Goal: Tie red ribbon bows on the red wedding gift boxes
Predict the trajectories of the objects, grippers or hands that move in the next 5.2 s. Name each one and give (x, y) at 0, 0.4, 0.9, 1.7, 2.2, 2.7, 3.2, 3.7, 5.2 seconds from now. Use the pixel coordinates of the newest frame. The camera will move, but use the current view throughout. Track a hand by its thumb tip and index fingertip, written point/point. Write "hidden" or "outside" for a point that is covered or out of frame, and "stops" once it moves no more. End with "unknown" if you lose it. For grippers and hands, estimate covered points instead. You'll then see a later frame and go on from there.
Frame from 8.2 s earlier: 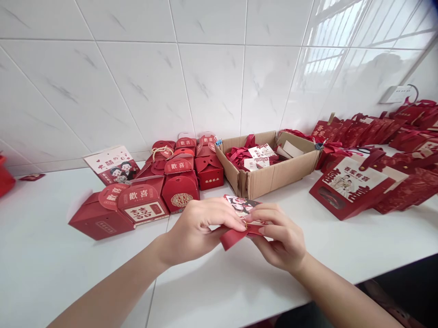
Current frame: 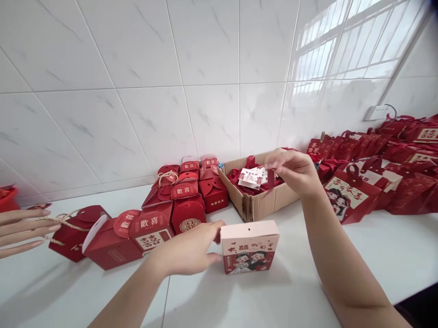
pink-topped gift box with cartoon bride and groom: (249, 248) (255, 248) (255, 248) (250, 245) (250, 236) (249, 240) (249, 235) (248, 235) (251, 241)
short red ribbon strap: (270, 177) (282, 236) (285, 245) (298, 243) (283, 220) (258, 210) (270, 210) (272, 213) (265, 224)
left hand: (218, 255)/(229, 239) (260, 218)/(279, 200) (265, 233)/(283, 236) (244, 226)/(251, 195) (242, 212)/(240, 212) (242, 218)/(240, 219) (237, 217)/(239, 217) (238, 217)/(239, 218) (251, 218)/(245, 216)
right hand: (274, 170)/(275, 170) (290, 221)/(290, 246) (293, 232)/(295, 256) (319, 234)/(316, 244) (274, 212)/(270, 221) (253, 209)/(247, 215) (278, 218)/(276, 223) (275, 216)/(270, 222) (261, 219)/(262, 212)

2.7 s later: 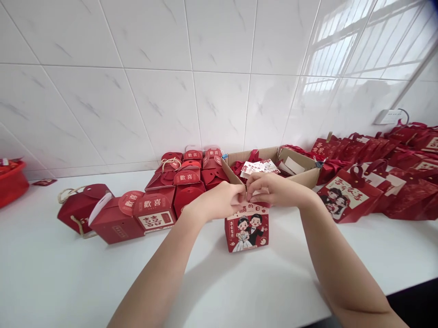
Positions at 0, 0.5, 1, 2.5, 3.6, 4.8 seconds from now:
pink-topped gift box with cartoon bride and groom: (247, 226) (247, 222) (246, 222) (249, 227) (239, 223) (255, 206)
short red ribbon strap: (259, 200) (270, 200) (271, 204) (264, 212) (253, 200) (260, 186)
left hand: (242, 205)/(240, 206) (237, 204)/(239, 204) (239, 204)/(239, 205) (251, 206)/(245, 204) (242, 199)/(234, 200) (239, 193)/(247, 201)
right hand: (254, 198)/(247, 203) (277, 208)/(275, 213) (274, 208)/(268, 213) (261, 207)/(262, 201) (271, 206)/(265, 201) (260, 185)/(252, 185)

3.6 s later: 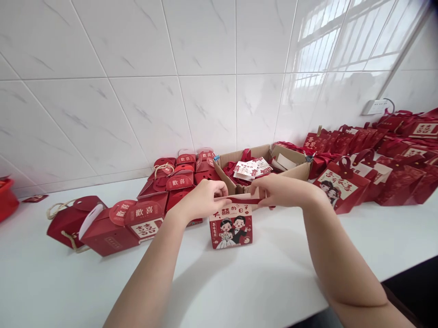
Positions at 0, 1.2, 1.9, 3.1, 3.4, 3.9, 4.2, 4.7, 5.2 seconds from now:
pink-topped gift box with cartoon bride and groom: (231, 224) (241, 207) (237, 208) (233, 213) (233, 208) (236, 206) (236, 209) (236, 212) (232, 224)
short red ribbon strap: (244, 200) (245, 186) (250, 189) (248, 195) (246, 206) (249, 202) (245, 188) (240, 182) (234, 186)
left hand: (232, 200)/(225, 202) (225, 196)/(234, 202) (224, 196)/(232, 208) (224, 194)/(235, 195) (223, 193)/(235, 199) (229, 196)/(233, 202) (229, 192)/(231, 195) (226, 190)/(231, 191) (222, 194)/(228, 198)
right hand: (261, 205)/(256, 201) (244, 186)/(237, 186) (245, 189)/(238, 193) (246, 188)/(231, 194) (251, 209)/(235, 196) (243, 200)/(234, 195) (246, 193)/(238, 192) (242, 191)/(239, 196) (235, 199)/(232, 201)

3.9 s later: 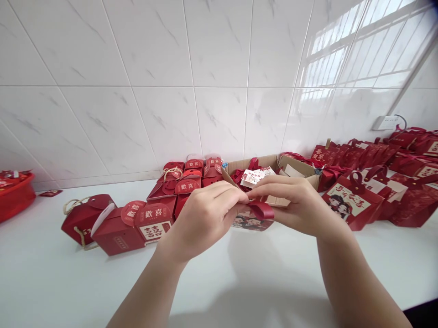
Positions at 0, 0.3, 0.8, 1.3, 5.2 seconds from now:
pink-topped gift box with cartoon bride and groom: (252, 214) (252, 217) (252, 220) (253, 231) (392, 190)
short red ribbon strap: (264, 210) (258, 196) (254, 190) (248, 194) hidden
left hand: (244, 203)/(247, 210) (243, 200)/(245, 202) (239, 198)/(245, 199) (236, 201)/(241, 205) unknown
right hand: (257, 209)/(248, 203) (258, 202)/(251, 201) (255, 199)/(252, 204) (248, 207)/(245, 209) (348, 183)/(352, 181)

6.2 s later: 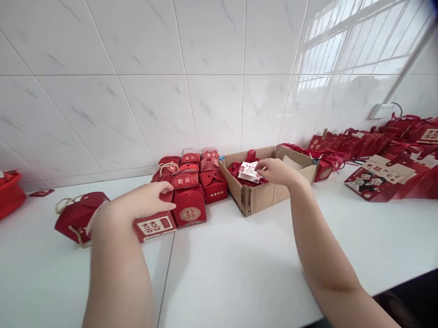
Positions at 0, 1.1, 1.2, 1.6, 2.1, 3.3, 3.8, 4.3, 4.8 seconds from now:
red box with cream double-happiness label: (155, 224) (155, 224) (155, 224) (174, 221) (199, 215) (215, 203) (220, 205) stops
red box with rounded flaps and small gold print: (128, 226) (128, 226) (118, 234) (140, 238) (157, 229) (178, 210) stops
dark red hexagonal box with cream rope handles: (77, 217) (77, 217) (77, 217) (77, 217) (77, 217) (77, 217) (77, 217) (108, 219) (138, 224)
left hand: (176, 202)/(178, 191) (152, 190)/(147, 191) (148, 198)/(142, 197) (165, 208)/(159, 203) (183, 208)/(172, 197) (207, 212)/(212, 194) (123, 199)/(97, 189) (101, 225)/(95, 219) (121, 227)/(122, 222)
right hand: (262, 172)/(257, 175) (282, 164)/(276, 165) (284, 164)/(278, 165) (290, 169)/(282, 168) (296, 174)/(287, 172) (299, 180)/(289, 178) (312, 183)/(300, 177) (309, 173)/(300, 169) (313, 166)/(306, 166)

